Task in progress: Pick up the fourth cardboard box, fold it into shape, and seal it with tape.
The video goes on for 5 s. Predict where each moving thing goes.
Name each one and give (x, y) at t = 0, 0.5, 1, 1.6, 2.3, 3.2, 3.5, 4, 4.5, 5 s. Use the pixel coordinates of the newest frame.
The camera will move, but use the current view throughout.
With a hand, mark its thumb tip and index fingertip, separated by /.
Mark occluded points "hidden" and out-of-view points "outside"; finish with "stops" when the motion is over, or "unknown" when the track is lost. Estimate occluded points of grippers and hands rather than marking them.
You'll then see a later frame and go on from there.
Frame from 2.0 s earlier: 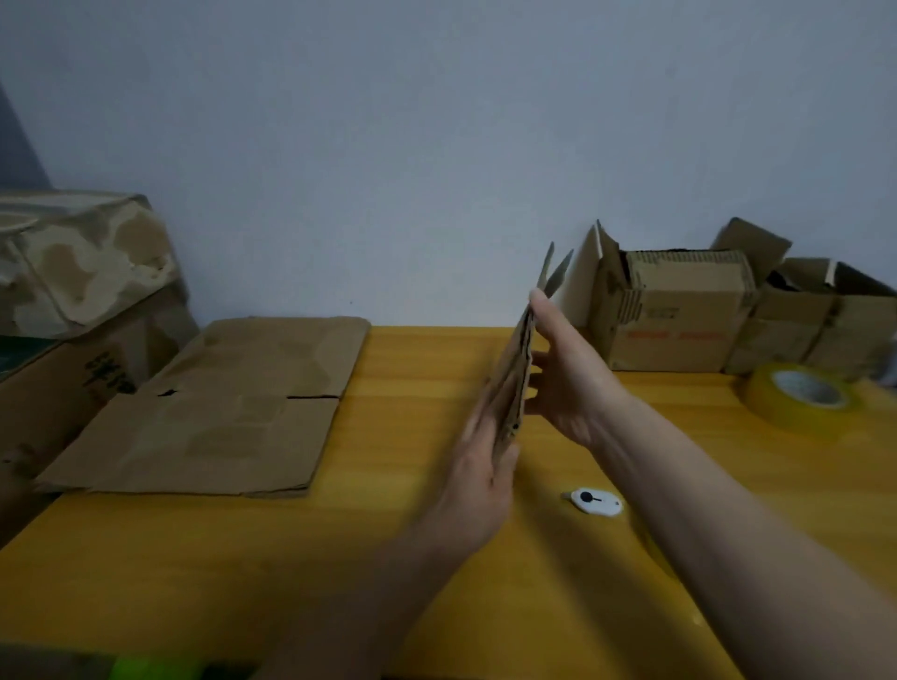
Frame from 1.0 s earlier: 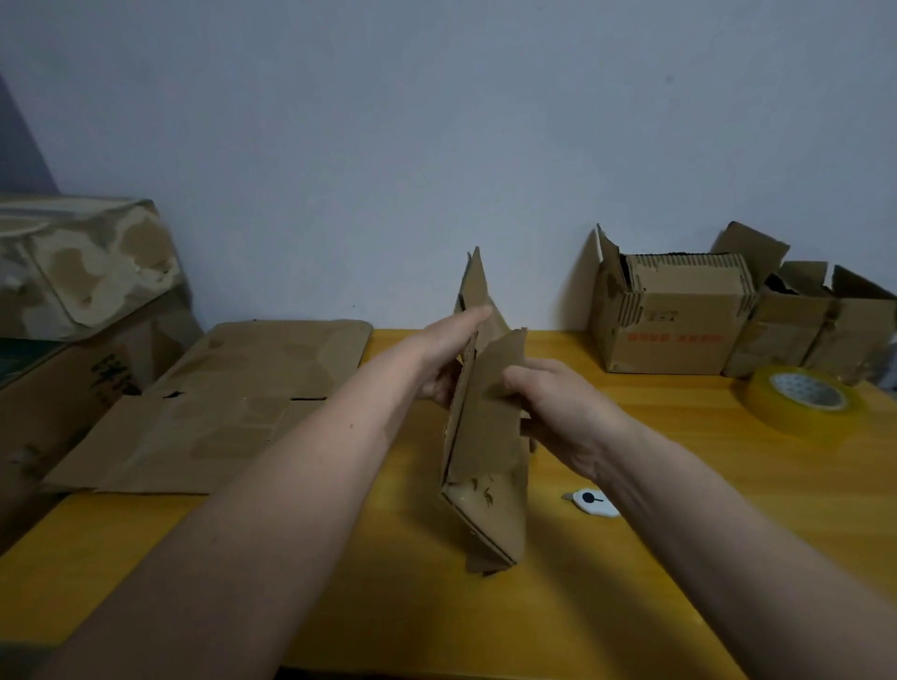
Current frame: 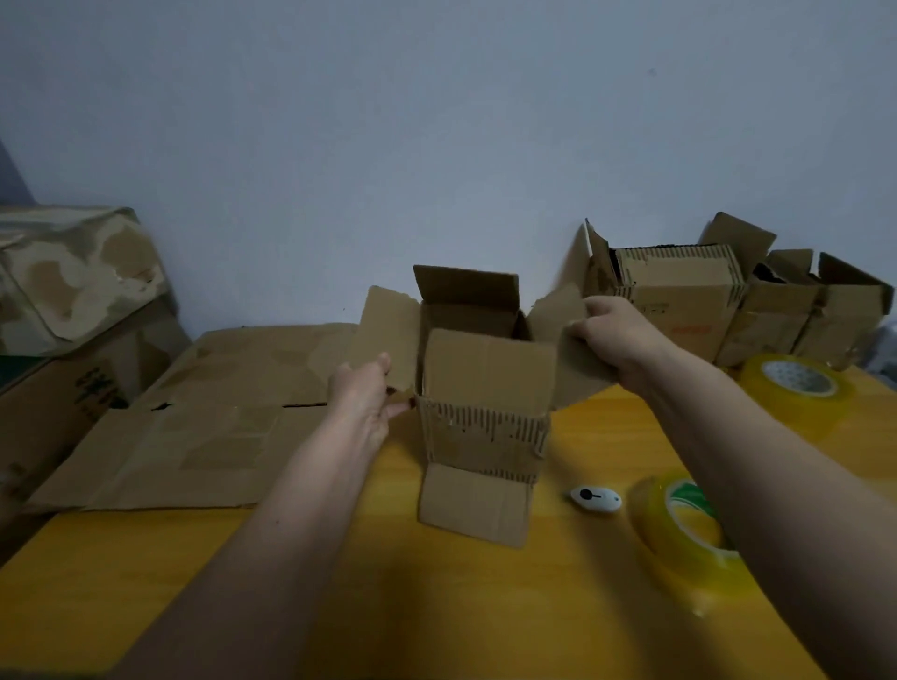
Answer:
small brown cardboard box: (484, 400) (492, 434) (494, 450) (489, 451) (492, 448) (490, 492) (507, 460) (509, 442) (512, 449) (523, 457)
yellow tape roll with green core: (694, 533) (694, 533) (694, 533) (694, 533) (694, 533) (694, 533) (694, 533) (694, 533) (698, 467) (556, 364)
left hand: (388, 358)/(364, 356) (397, 401)/(348, 385) (456, 406)/(432, 387) (456, 426)/(425, 378) (503, 441)/(459, 373) (519, 547)/(520, 435) (581, 483)/(529, 396) (607, 458)/(556, 383) (563, 423)/(547, 387) (548, 411)/(505, 313)
right hand: (573, 331)/(559, 326) (572, 364)/(567, 363) (563, 376)/(576, 363) (486, 394)/(515, 302) (530, 375)/(561, 307) (510, 421)/(507, 394) (557, 387)/(562, 369) (654, 432)/(645, 411) (685, 508)/(684, 471) (566, 424)/(550, 384)

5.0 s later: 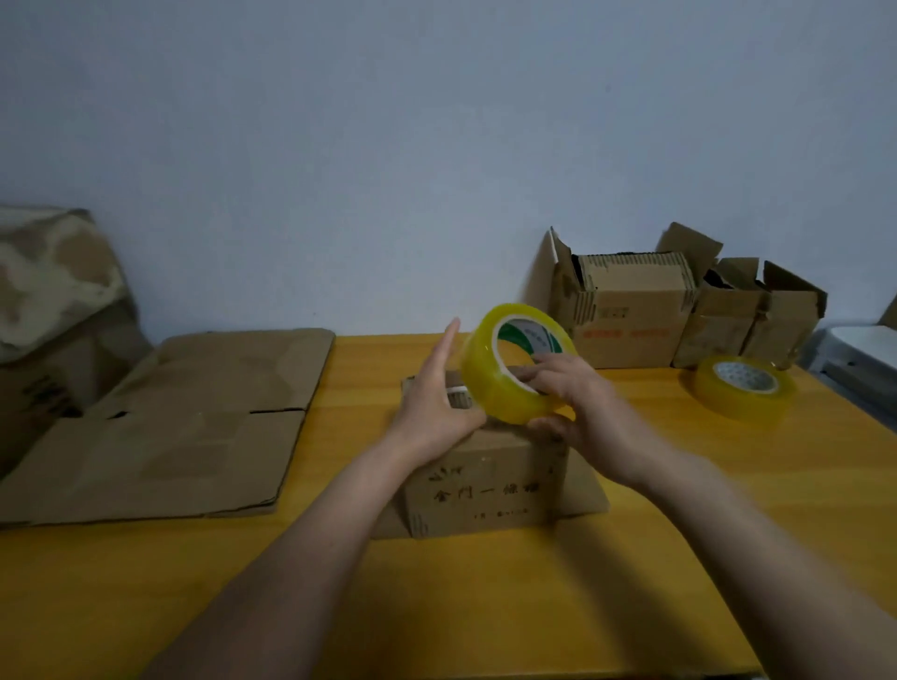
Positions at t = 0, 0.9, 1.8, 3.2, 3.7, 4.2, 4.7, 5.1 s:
yellow tape roll with green core: (517, 365) (484, 359) (475, 361) (495, 362) (521, 365) (579, 351) (590, 397) (587, 409)
left hand: (510, 410)/(469, 315) (416, 366)/(424, 374) (390, 391)/(394, 403) (474, 457)/(421, 375) (501, 457)/(438, 367) (503, 457)/(437, 367) (504, 456)/(437, 363) (484, 441)/(427, 394)
right hand: (528, 422)/(513, 384) (516, 380)/(518, 312) (507, 356)/(511, 331) (530, 352)/(525, 341) (540, 367)/(541, 359) (614, 343)/(612, 309) (618, 397)/(620, 367) (611, 410)/(618, 394)

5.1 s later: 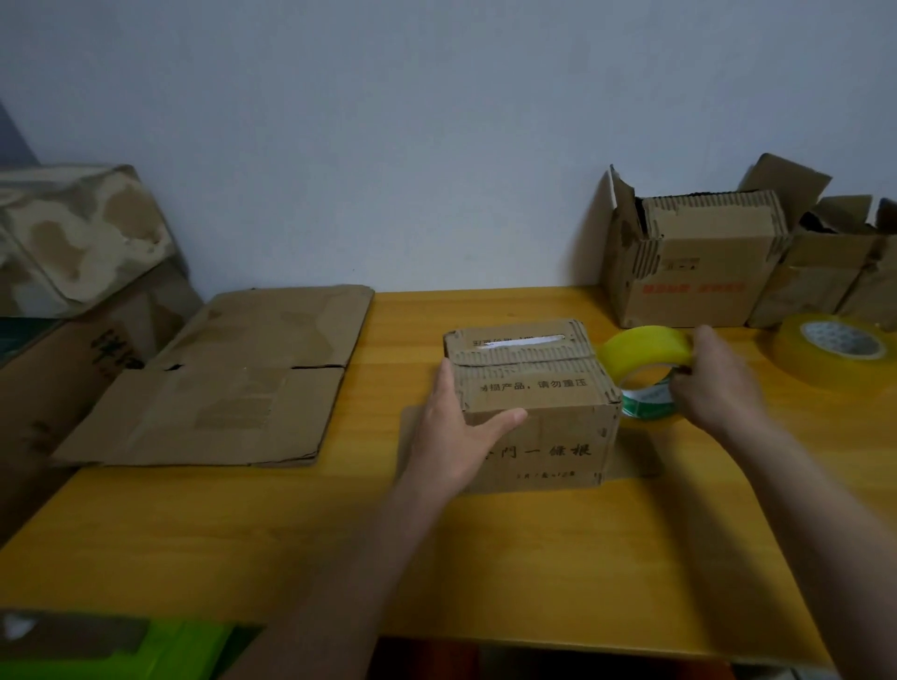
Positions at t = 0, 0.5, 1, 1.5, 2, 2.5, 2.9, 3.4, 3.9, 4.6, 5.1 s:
small brown cardboard box: (527, 404) (485, 401) (493, 373) (502, 369) stops
yellow tape roll with green core: (646, 373) (596, 425) (545, 440) (529, 452) (524, 471) (522, 467) (522, 466) (525, 472) (523, 472) (521, 472) (517, 483)
small white box cutter: hidden hidden (591, 380) (591, 380) (591, 380) (594, 385) (539, 350) (540, 372) (562, 393) (616, 453) (616, 453)
left hand: (528, 405)/(467, 353) (483, 339)/(463, 330) (481, 382)/(535, 343) (515, 375)/(519, 341) (526, 406)/(516, 332) (526, 406)/(514, 335) (521, 394)/(480, 319) (500, 409)/(497, 407) (511, 409)/(507, 409) (519, 407)/(509, 407) (522, 420)/(505, 415)
right hand: (674, 375)/(684, 357) (601, 441)/(611, 404) (555, 437)/(557, 439) (530, 440)/(527, 460) (584, 391)/(582, 417) (593, 386)/(596, 377) (538, 359)/(528, 343) (540, 380)/(533, 367) (568, 405)/(557, 388) (505, 376)/(490, 337) (512, 358)/(511, 323)

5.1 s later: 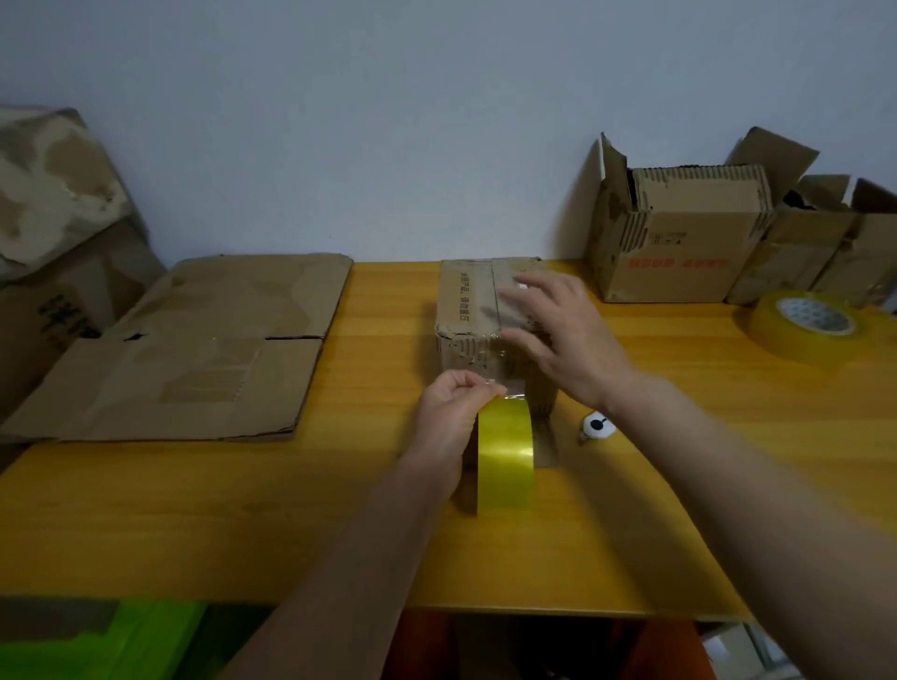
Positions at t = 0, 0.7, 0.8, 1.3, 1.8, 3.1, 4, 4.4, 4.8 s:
small brown cardboard box: (495, 338) (501, 337) (501, 337) (501, 337) (501, 337) (501, 337) (490, 360) stops
yellow tape roll with green core: (505, 454) (521, 462) (517, 462) (510, 464) (517, 462) (665, 482) (691, 483) stops
left hand: (510, 392)/(493, 386) (532, 414)/(492, 370) (530, 413)/(494, 368) (516, 403)/(515, 383) (529, 391)/(527, 386) (494, 328)/(481, 301) (476, 367)/(463, 345) (500, 364)/(494, 343) (494, 363)/(492, 354)
right hand: (502, 328)/(500, 292) (522, 373)/(535, 392) (525, 373)/(541, 393) (524, 376)/(539, 398) (571, 364)/(556, 367) (615, 405)/(642, 358) (502, 375)/(501, 326) (516, 324)/(487, 344) (485, 306)/(471, 299)

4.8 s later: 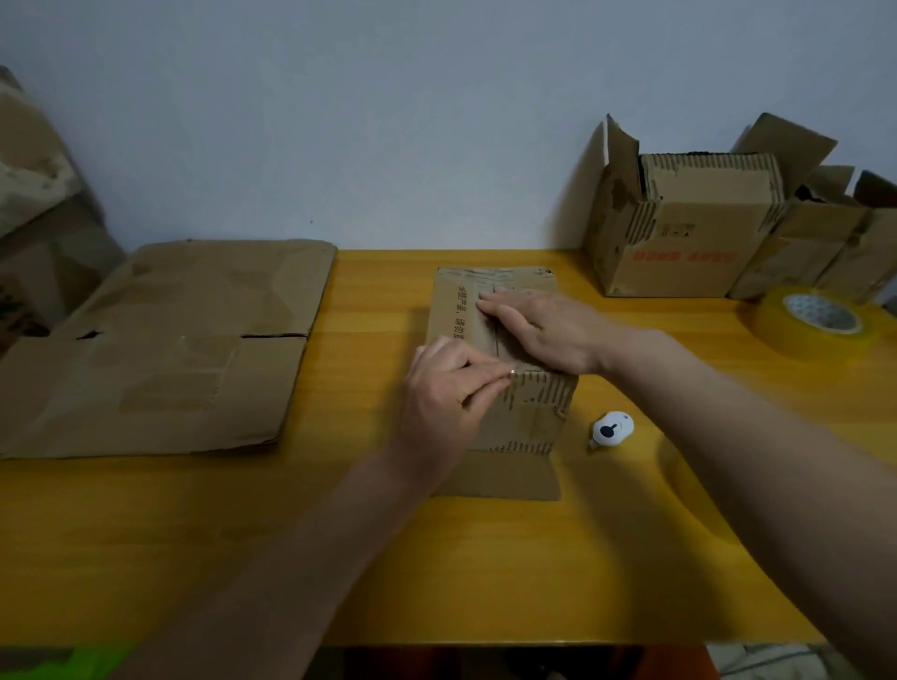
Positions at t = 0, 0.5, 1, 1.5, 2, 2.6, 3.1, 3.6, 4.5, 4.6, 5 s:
yellow tape roll with green core: (698, 491) (698, 491) (698, 491) (698, 491) (698, 491) (685, 458) (628, 424) (575, 439) (590, 493) stops
left hand: (505, 372)/(501, 361) (507, 367)/(501, 367) (510, 373)/(516, 352) (519, 379)/(518, 348) (635, 470)/(644, 428) (603, 443)/(619, 385) (575, 382)/(588, 351) (591, 425)/(570, 351) (582, 424)/(591, 394) (582, 413)/(591, 397) (584, 419)/(587, 415)
right hand: (492, 307)/(474, 296) (467, 265)/(465, 276) (446, 268)/(477, 279) (543, 297)/(538, 274) (707, 412)/(698, 391) (714, 523)/(714, 507) (653, 487)/(626, 466) (635, 498)/(595, 490) (600, 431)/(587, 420) (604, 429)/(603, 380) (619, 458)/(615, 462)

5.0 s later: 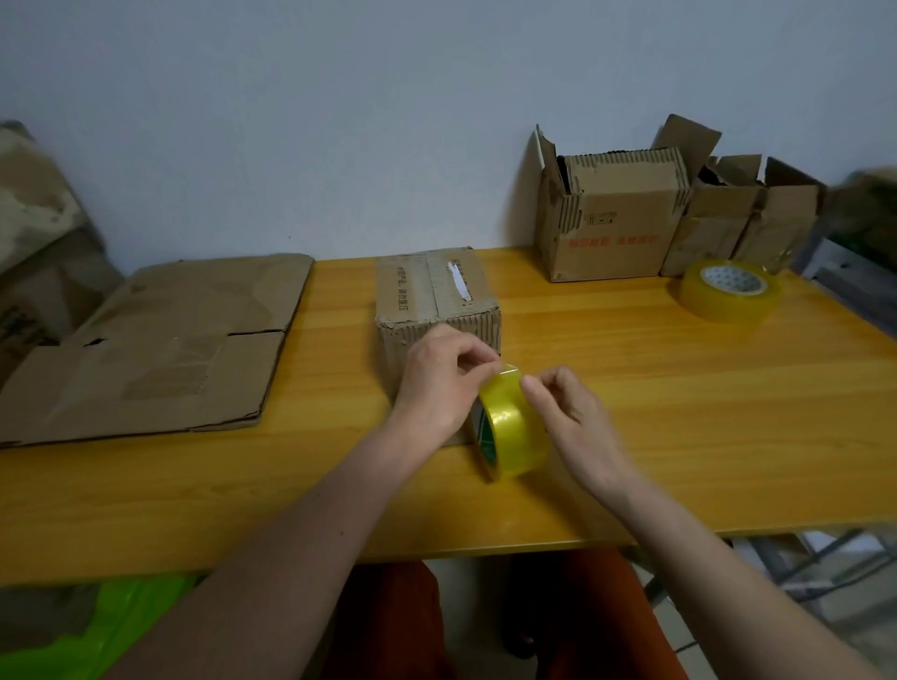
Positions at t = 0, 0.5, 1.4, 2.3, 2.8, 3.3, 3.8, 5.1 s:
small brown cardboard box: (437, 325) (437, 325) (437, 325) (434, 323) (423, 326) (407, 327) (461, 309) (465, 299)
yellow tape roll with green core: (509, 423) (552, 352) (577, 349) (550, 303) (537, 326) (496, 353) (442, 375) (451, 402)
small white box cutter: (546, 385) (546, 385) (546, 385) (546, 385) (546, 385) (546, 385) (546, 385) (443, 318)
left hand: (497, 363)/(499, 359) (476, 355)/(484, 361) (354, 322)/(355, 346) (371, 325)/(373, 342) (351, 329)/(349, 316) (386, 281)/(390, 292) (442, 318)/(454, 292) (443, 351)/(434, 283)
right hand: (515, 384)/(523, 394) (517, 371)/(533, 353) (592, 350)/(604, 314) (581, 310)/(574, 277) (560, 336)/(563, 312) (513, 380)/(529, 349) (452, 388)/(455, 403) (439, 326)/(428, 307)

